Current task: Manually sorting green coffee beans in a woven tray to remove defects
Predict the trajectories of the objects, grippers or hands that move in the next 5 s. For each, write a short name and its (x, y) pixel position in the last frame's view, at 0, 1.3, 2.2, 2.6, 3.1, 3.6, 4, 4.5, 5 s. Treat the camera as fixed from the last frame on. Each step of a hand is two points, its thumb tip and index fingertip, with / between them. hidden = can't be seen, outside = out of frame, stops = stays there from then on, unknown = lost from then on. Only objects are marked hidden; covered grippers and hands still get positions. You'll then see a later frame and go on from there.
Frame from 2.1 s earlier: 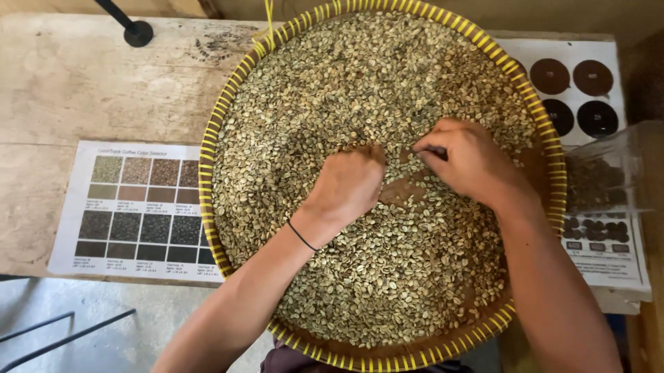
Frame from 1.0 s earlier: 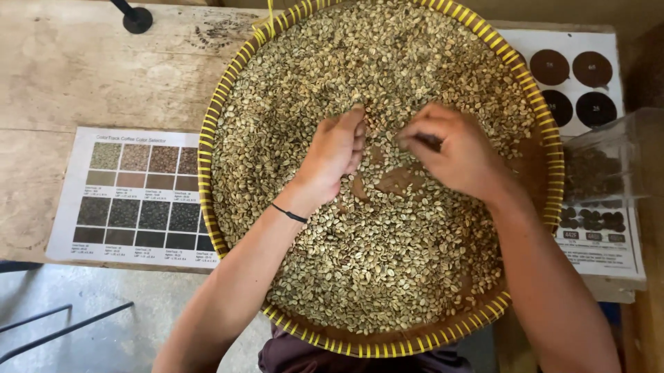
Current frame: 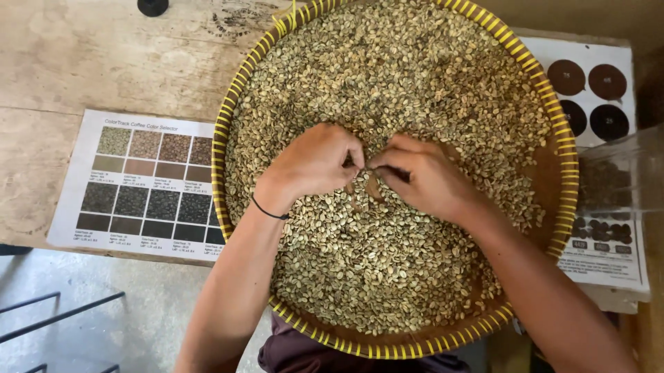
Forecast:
left hand: (357, 175)/(362, 172) (357, 185)/(352, 185) (365, 121)/(364, 132) (370, 112)/(367, 125) (384, 143)/(381, 158) (343, 211)/(347, 201) (331, 205)/(338, 207) (340, 184)/(341, 194) (338, 171)/(349, 182)
right hand: (385, 172)/(382, 171) (407, 137)/(399, 135) (374, 205)/(368, 198) (398, 167)/(384, 178) (392, 209)/(386, 199) (390, 209)/(383, 204) (400, 204)/(386, 197) (416, 182)/(401, 186) (395, 203)/(382, 203)

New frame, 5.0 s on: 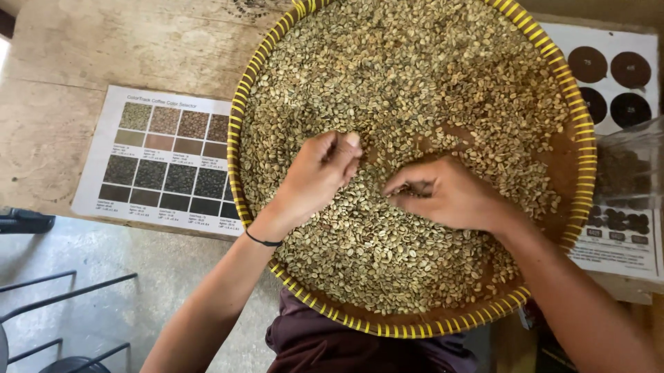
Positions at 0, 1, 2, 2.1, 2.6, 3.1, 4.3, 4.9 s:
left hand: (352, 145)/(362, 158) (353, 210)/(358, 205) (355, 194)/(356, 193) (348, 178)/(353, 178) (342, 166)/(344, 162) (321, 155)/(335, 157) (384, 116)/(432, 122) (633, 224)/(641, 113)
right hand: (407, 181)/(394, 181) (412, 174)/(401, 168) (400, 185)/(385, 176) (396, 186)/(381, 178) (356, 204)/(349, 197) (351, 204)/(343, 201) (489, 117)/(463, 105) (526, 196)/(526, 115)

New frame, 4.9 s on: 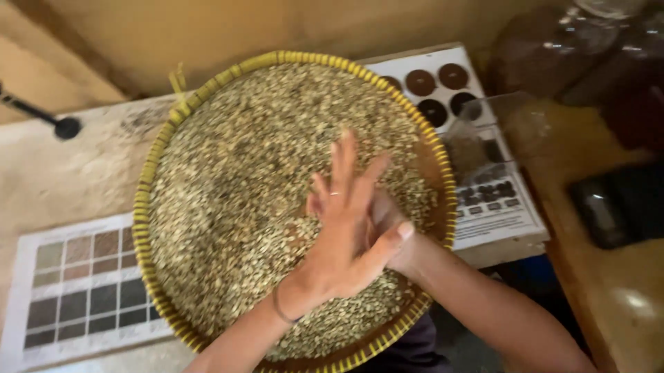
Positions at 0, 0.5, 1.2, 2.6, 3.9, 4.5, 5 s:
left hand: (413, 229)/(391, 152) (318, 235)/(308, 192) (312, 218)/(265, 185) (229, 188)/(251, 186) (272, 200)/(283, 177) (269, 203)/(269, 191) (330, 257)/(336, 246)
right hand: (352, 229)/(338, 169) (493, 110)/(483, 139) (437, 179)/(415, 182) (300, 173)/(292, 174) (310, 177)/(305, 170) (310, 185)/(306, 182) (314, 188)/(312, 184)

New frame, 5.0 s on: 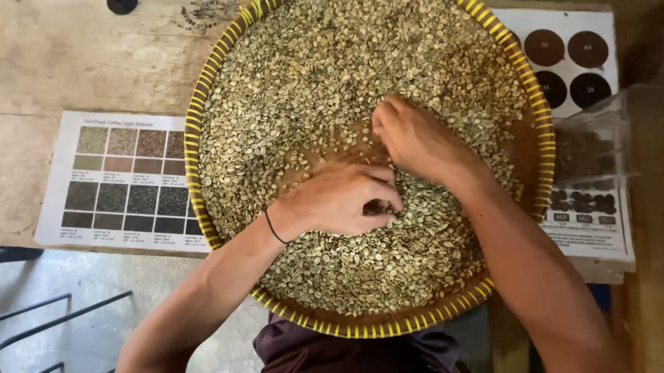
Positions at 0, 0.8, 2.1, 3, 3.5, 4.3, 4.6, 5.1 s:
left hand: (390, 219)/(398, 209) (402, 230)/(407, 222) (391, 221)/(396, 220) (376, 212)/(395, 207) (381, 193)/(386, 189) (382, 171)/(378, 169) (390, 159)/(387, 156) (392, 160)/(406, 158)
right hand: (384, 135)/(382, 129) (386, 121)/(385, 113) (423, 215)/(412, 214) (408, 216)/(405, 216) (426, 216)/(410, 213) (400, 216)/(393, 201) (423, 168)/(414, 165) (421, 145)/(404, 164)

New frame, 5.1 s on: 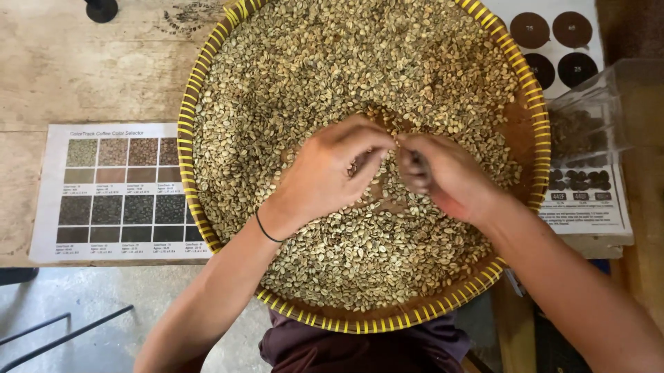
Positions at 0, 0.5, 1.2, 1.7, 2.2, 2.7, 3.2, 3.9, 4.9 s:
handful of dark defective coffee beans: (417, 161) (399, 188) hidden hidden (416, 168) (415, 177) hidden hidden (453, 148)
left hand: (384, 153)/(398, 150) (363, 151)/(372, 145) (378, 184)/(389, 179) (380, 175)/(387, 163) (404, 169)/(408, 166) (378, 161)/(385, 156) (382, 174)/(385, 169) (374, 129)/(373, 126) (399, 170)/(406, 163)
right hand: (411, 136)/(396, 156) (388, 183)/(384, 186) (412, 183)/(405, 181) (411, 189)/(405, 189) (410, 143)/(391, 160) (394, 178)/(395, 172) (423, 148)/(416, 150) (409, 110)/(412, 140) (443, 131)/(434, 135)

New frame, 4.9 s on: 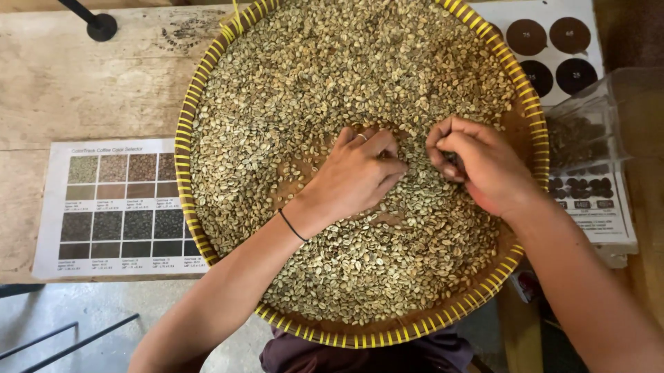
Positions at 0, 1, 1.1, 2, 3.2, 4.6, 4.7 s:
left hand: (395, 181)/(403, 174) (376, 129)/(378, 128) (362, 140)/(365, 142) (338, 169)/(346, 168) (339, 180)/(341, 176) (350, 178)/(361, 169) (347, 176)/(361, 160)
right hand: (439, 142)/(431, 146) (409, 122)/(408, 142) (410, 122)/(416, 158) (380, 170)/(374, 168) (384, 139)/(379, 138) (383, 149)/(377, 142) (380, 154)/(375, 152)

